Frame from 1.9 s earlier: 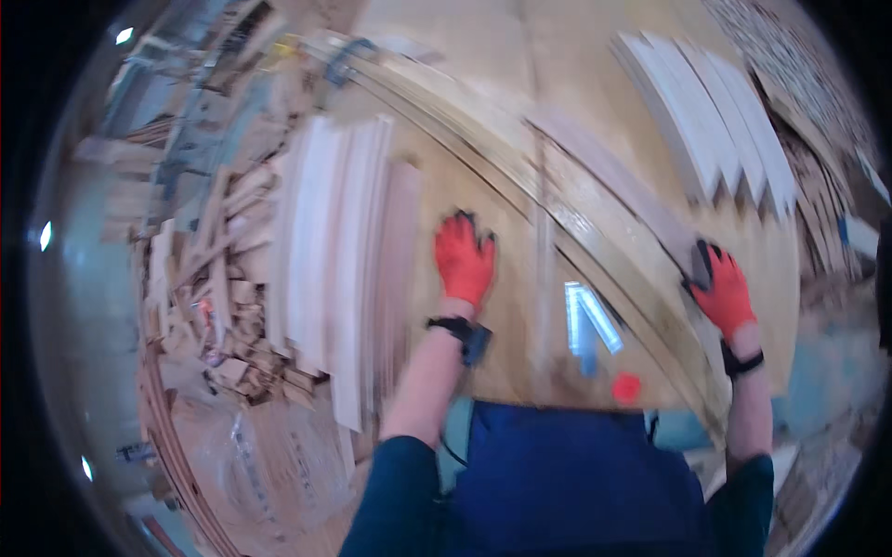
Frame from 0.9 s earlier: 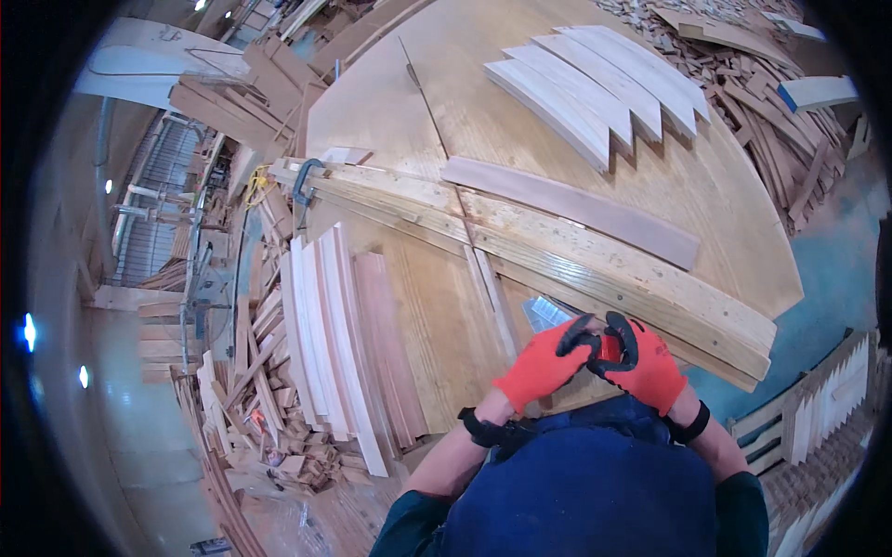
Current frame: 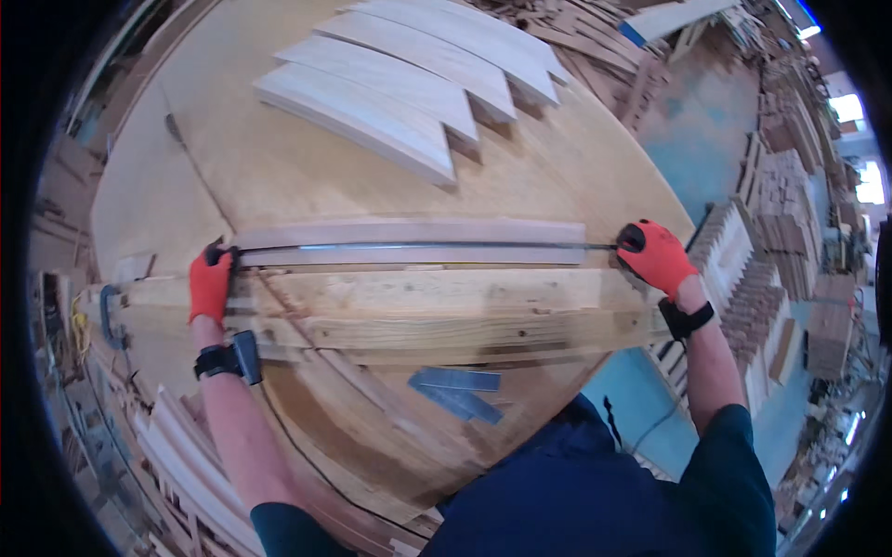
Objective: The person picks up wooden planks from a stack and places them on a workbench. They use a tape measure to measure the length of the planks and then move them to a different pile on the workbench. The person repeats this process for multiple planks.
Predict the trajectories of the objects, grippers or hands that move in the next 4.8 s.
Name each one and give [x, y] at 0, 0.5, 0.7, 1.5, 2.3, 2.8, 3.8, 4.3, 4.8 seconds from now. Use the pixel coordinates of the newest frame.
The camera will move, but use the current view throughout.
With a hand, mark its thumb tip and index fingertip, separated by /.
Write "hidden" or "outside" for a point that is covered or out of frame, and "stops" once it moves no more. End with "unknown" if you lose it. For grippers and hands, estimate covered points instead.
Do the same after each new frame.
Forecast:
red tape measure: [630, 242] [629, 240] [626, 241] [583, 335] [500, 407] [494, 395] stops
long pinkish wooden plank: [411, 241] [411, 241] [411, 241] [411, 241] [411, 241] [386, 238] [376, 227] [383, 232] [383, 232]
left hand: [229, 250]/[228, 242] [229, 255]/[226, 243] [231, 257]/[228, 245] [204, 313]/[195, 291] [303, 433]/[279, 417] [297, 397]/[265, 398] [295, 402]/[269, 398] [474, 347]/[482, 311] [577, 374]/[558, 368]
right hand: [623, 250]/[631, 244] [620, 246]/[629, 243] [619, 249]/[629, 244] [581, 344]/[581, 329] [496, 425]/[510, 404] [400, 269]/[403, 218] [364, 199]/[371, 186] [371, 158]/[348, 168] [457, 160]/[425, 163]

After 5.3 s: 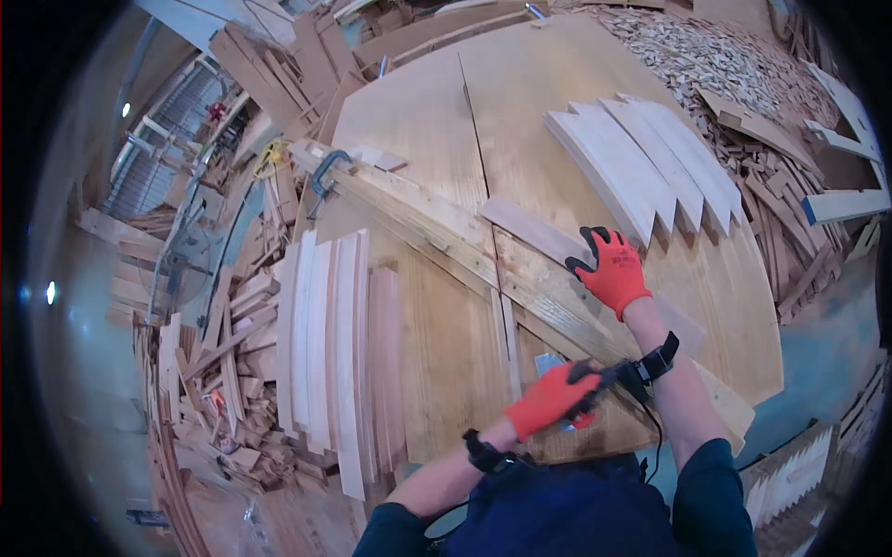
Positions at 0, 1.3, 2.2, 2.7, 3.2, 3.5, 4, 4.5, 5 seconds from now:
long pinkish wooden plank: [585, 262] [570, 248] [583, 255] [576, 256] [575, 253] [575, 254] [573, 247] [560, 246] [558, 245]
sliding plywood saw table: [502, 216] [502, 216] [502, 216] [502, 216] [502, 216] [492, 204] [494, 205] [492, 200] [495, 195]
left hand: [595, 381]/[598, 372] [453, 313]/[427, 293] [570, 339]/[573, 328] [610, 352]/[631, 370] [581, 354]/[589, 346] [453, 311]/[427, 292] [459, 312]/[431, 291] [455, 300]/[430, 280] [455, 292]/[433, 272]
right hand: [577, 264]/[590, 230] [566, 246]/[571, 237] [568, 250]/[581, 234] [602, 207]/[590, 207] [565, 258]/[579, 233] [564, 257]/[574, 233] [571, 259]/[580, 237] [558, 267]/[578, 240] [555, 265]/[574, 241]

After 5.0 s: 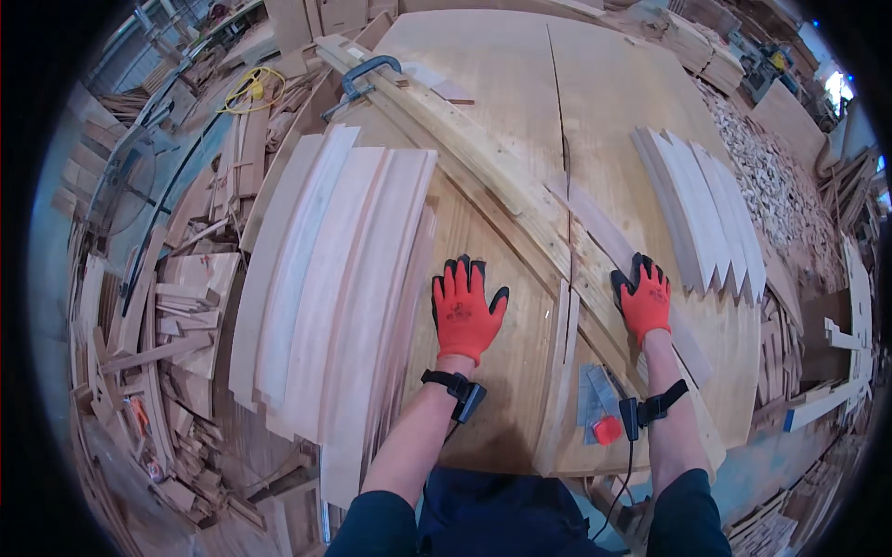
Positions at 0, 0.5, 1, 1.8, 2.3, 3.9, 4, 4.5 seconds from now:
long pinkish wooden plank: [630, 265] [626, 255] [634, 266] [624, 309] [628, 370] [553, 317] [550, 312] [545, 308]
sliding plywood saw table: [564, 188] [558, 184] [572, 188] [569, 255] [550, 280] stops
left hand: [503, 297]/[473, 265] [497, 288]/[468, 257] [503, 298]/[472, 269] [479, 376]/[456, 348] [543, 301]/[520, 269] [505, 290]/[492, 258] [522, 289]/[519, 257] [527, 295]/[524, 261]
right hand: [621, 286]/[642, 263] [614, 276]/[637, 255] [615, 278]/[637, 258] [615, 321]/[625, 300] [646, 472]/[677, 441] [609, 398]/[625, 363] [605, 397]/[617, 360] [615, 382]/[621, 361]

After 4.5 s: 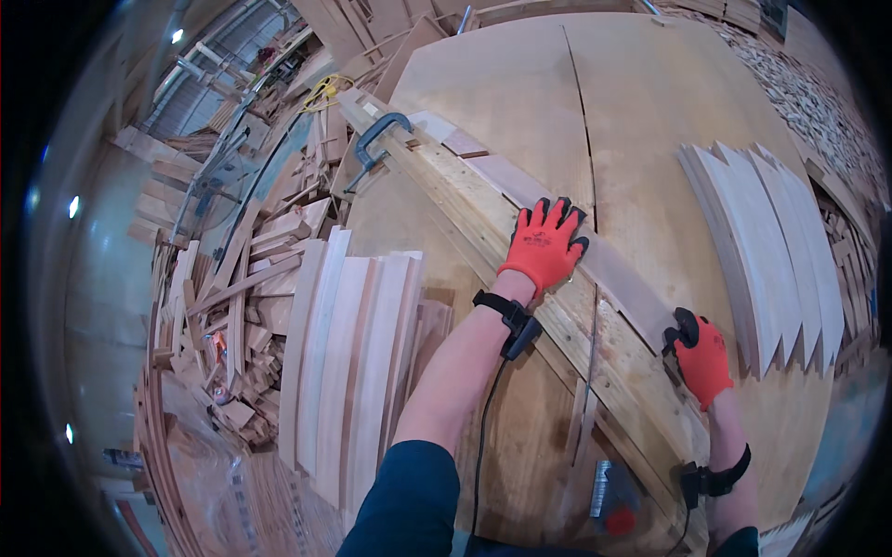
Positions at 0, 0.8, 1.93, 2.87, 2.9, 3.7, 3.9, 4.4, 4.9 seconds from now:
long pinkish wooden plank: [592, 255] [586, 242] [549, 233] [542, 244] [544, 244] [515, 285] [500, 308] [495, 352] [498, 324]
pale wooden plank: [348, 373] [348, 373] [348, 373] [348, 373] [348, 373] [348, 373] [348, 373] [348, 373] [342, 442]
short wooden offcut: hidden hidden hidden hidden hidden [567, 366] [539, 450] hidden hidden
sliding plywood saw table: [592, 223] [592, 223] [574, 238] [571, 235] [573, 234] [559, 298] [553, 324] [551, 378] [551, 378]
left hand: [576, 244]/[571, 212] [542, 243]/[534, 213] [535, 228]/[529, 205] [533, 247]/[526, 219] [533, 248]/[526, 219] [511, 312]/[505, 283] [510, 339]/[504, 311] [497, 403]/[487, 377] [384, 486]/[352, 464]
right hand: [673, 338]/[681, 315] [658, 331]/[669, 309] [602, 322]/[635, 310] [589, 331]/[621, 324] [589, 333]/[621, 324] [574, 389]/[593, 378] [576, 459]/[577, 447] [548, 414]/[565, 391] [533, 370]/[548, 343]

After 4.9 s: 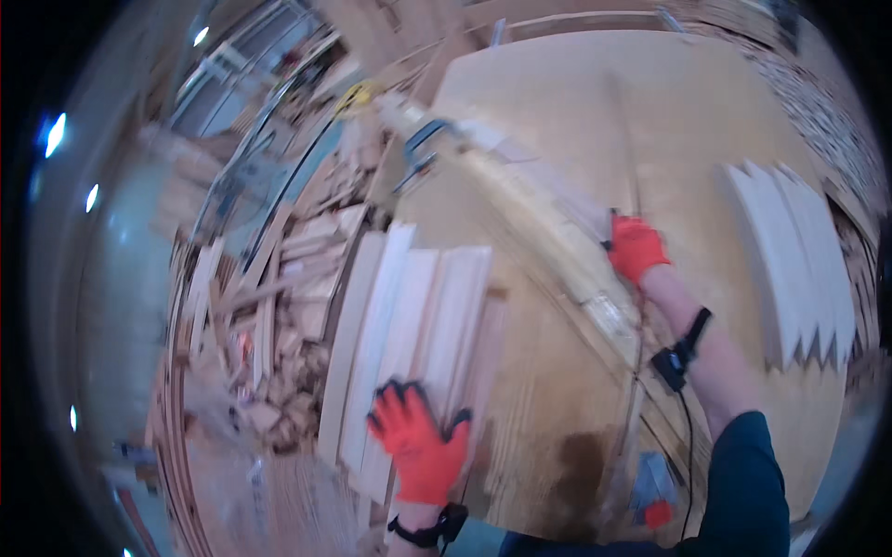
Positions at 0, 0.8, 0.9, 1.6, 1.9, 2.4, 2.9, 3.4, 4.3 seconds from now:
long pinkish wooden plank: [564, 195] [765, 208] [826, 204] [830, 239] stops
pale wooden plank: [401, 348] [367, 339] [364, 334] [615, 333] [730, 358] [712, 336] [698, 328] [696, 319] [672, 154]
sliding plywood saw table: [627, 237] [627, 237] [627, 237] [627, 237] [627, 237] [626, 267] [629, 259] [636, 251] [631, 148]
left hand: [461, 423]/[413, 389] [378, 428]/[356, 406] [372, 425]/[357, 406] [583, 429]/[589, 394] [619, 417]/[618, 379] [546, 382]/[523, 351] [547, 377]/[523, 348] [548, 363]/[524, 333] [577, 212]/[555, 195]
right hand: [609, 247]/[615, 214] [774, 267]/[787, 239] [828, 278]/[840, 254] [759, 358]/[749, 335] [744, 351]/[742, 326] [712, 342]/[723, 310] [689, 330]/[707, 300] [693, 319]/[709, 295] [683, 183]/[693, 169]

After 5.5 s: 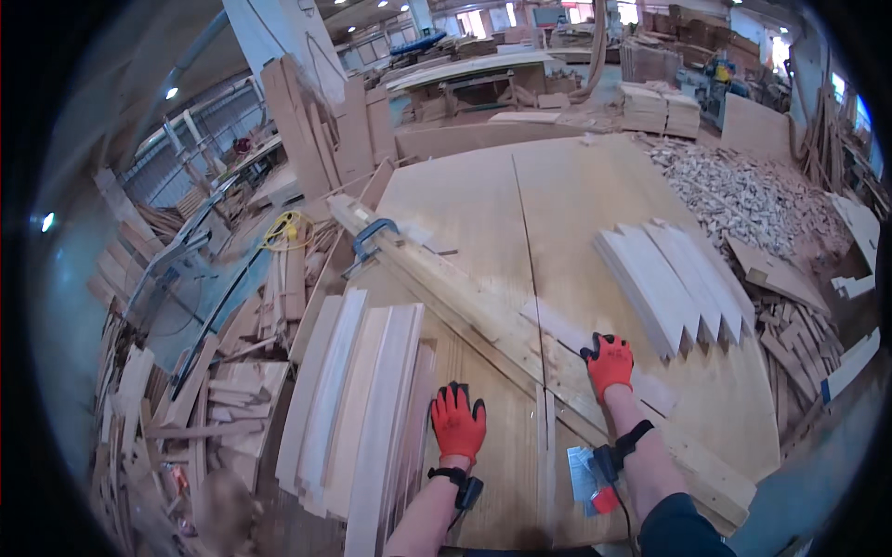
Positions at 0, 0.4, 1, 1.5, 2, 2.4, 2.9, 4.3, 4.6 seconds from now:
pale wooden plank: [596, 354] [587, 399] [621, 441] [623, 471] [551, 453] [506, 429] [497, 421] stops
sliding plywood saw table: [537, 306] [530, 349] [540, 402] [540, 402] [540, 402] [540, 402] [540, 402] [564, 395] [560, 399]
left hand: [479, 405]/[458, 387] [470, 466]/[446, 446] [540, 438]/[517, 415] [630, 531]/[654, 493] [518, 478]/[518, 450] [503, 449]/[495, 423] [495, 443]/[486, 421] [500, 434]/[493, 413] [499, 437]/[493, 416]
right hand: [585, 356]/[598, 337] [592, 410]/[612, 391] [634, 503]/[661, 471] [636, 539]/[667, 514] [595, 512]/[619, 486] [584, 491]/[582, 462] [571, 483]/[570, 458] [572, 536]/[586, 527] [568, 538]/[583, 529]

